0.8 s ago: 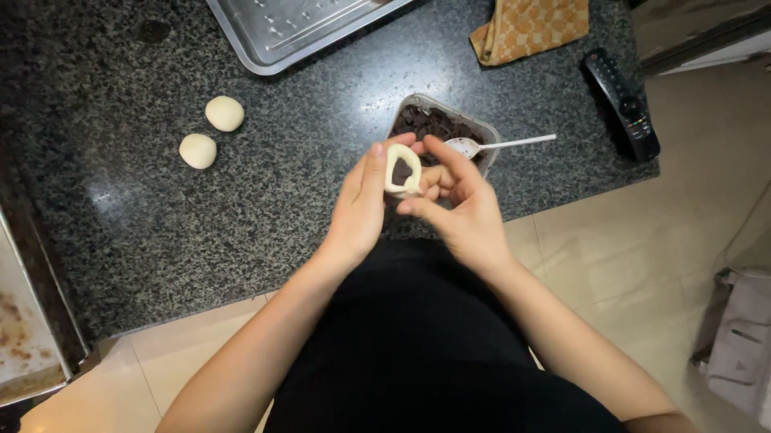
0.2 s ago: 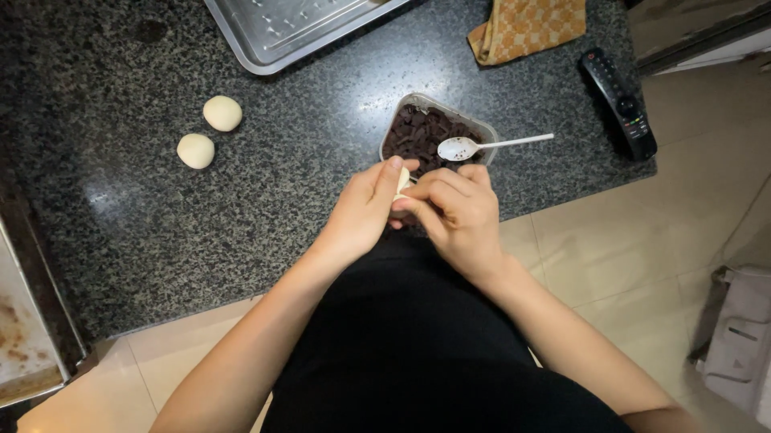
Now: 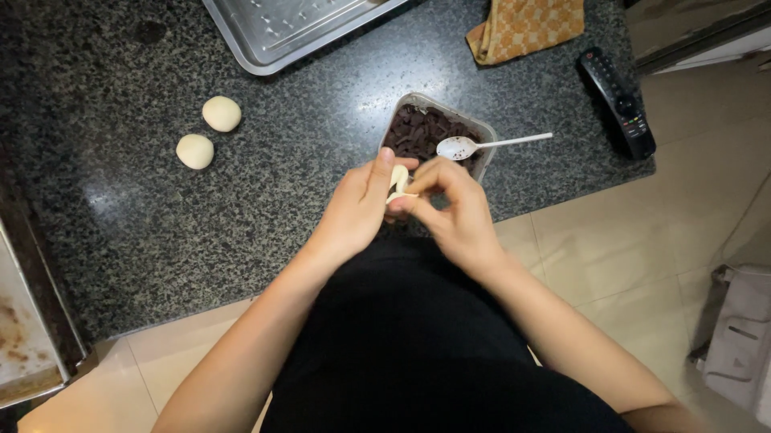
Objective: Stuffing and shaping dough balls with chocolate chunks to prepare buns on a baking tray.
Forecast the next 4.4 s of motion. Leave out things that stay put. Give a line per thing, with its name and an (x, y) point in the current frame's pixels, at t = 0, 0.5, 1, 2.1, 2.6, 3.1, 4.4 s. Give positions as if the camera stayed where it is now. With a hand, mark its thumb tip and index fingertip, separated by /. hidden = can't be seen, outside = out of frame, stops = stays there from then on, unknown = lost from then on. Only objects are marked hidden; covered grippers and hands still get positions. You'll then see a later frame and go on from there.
chocolate-filled dough ball: (399, 188) (386, 203) (380, 187) (385, 189) (383, 194) (380, 200) (330, 183)
left hand: (384, 154)/(413, 168) (373, 142)/(411, 165) (349, 142)/(393, 175) (352, 130)/(410, 175) (354, 140)/(390, 205) (356, 141)/(386, 214) (286, 144)/(347, 148)
right hand: (394, 201)/(406, 198) (396, 198)/(403, 195) (386, 205)/(386, 168) (394, 193)/(399, 189) (388, 194)/(399, 187) (385, 197)/(393, 194) (321, 214)/(324, 136)

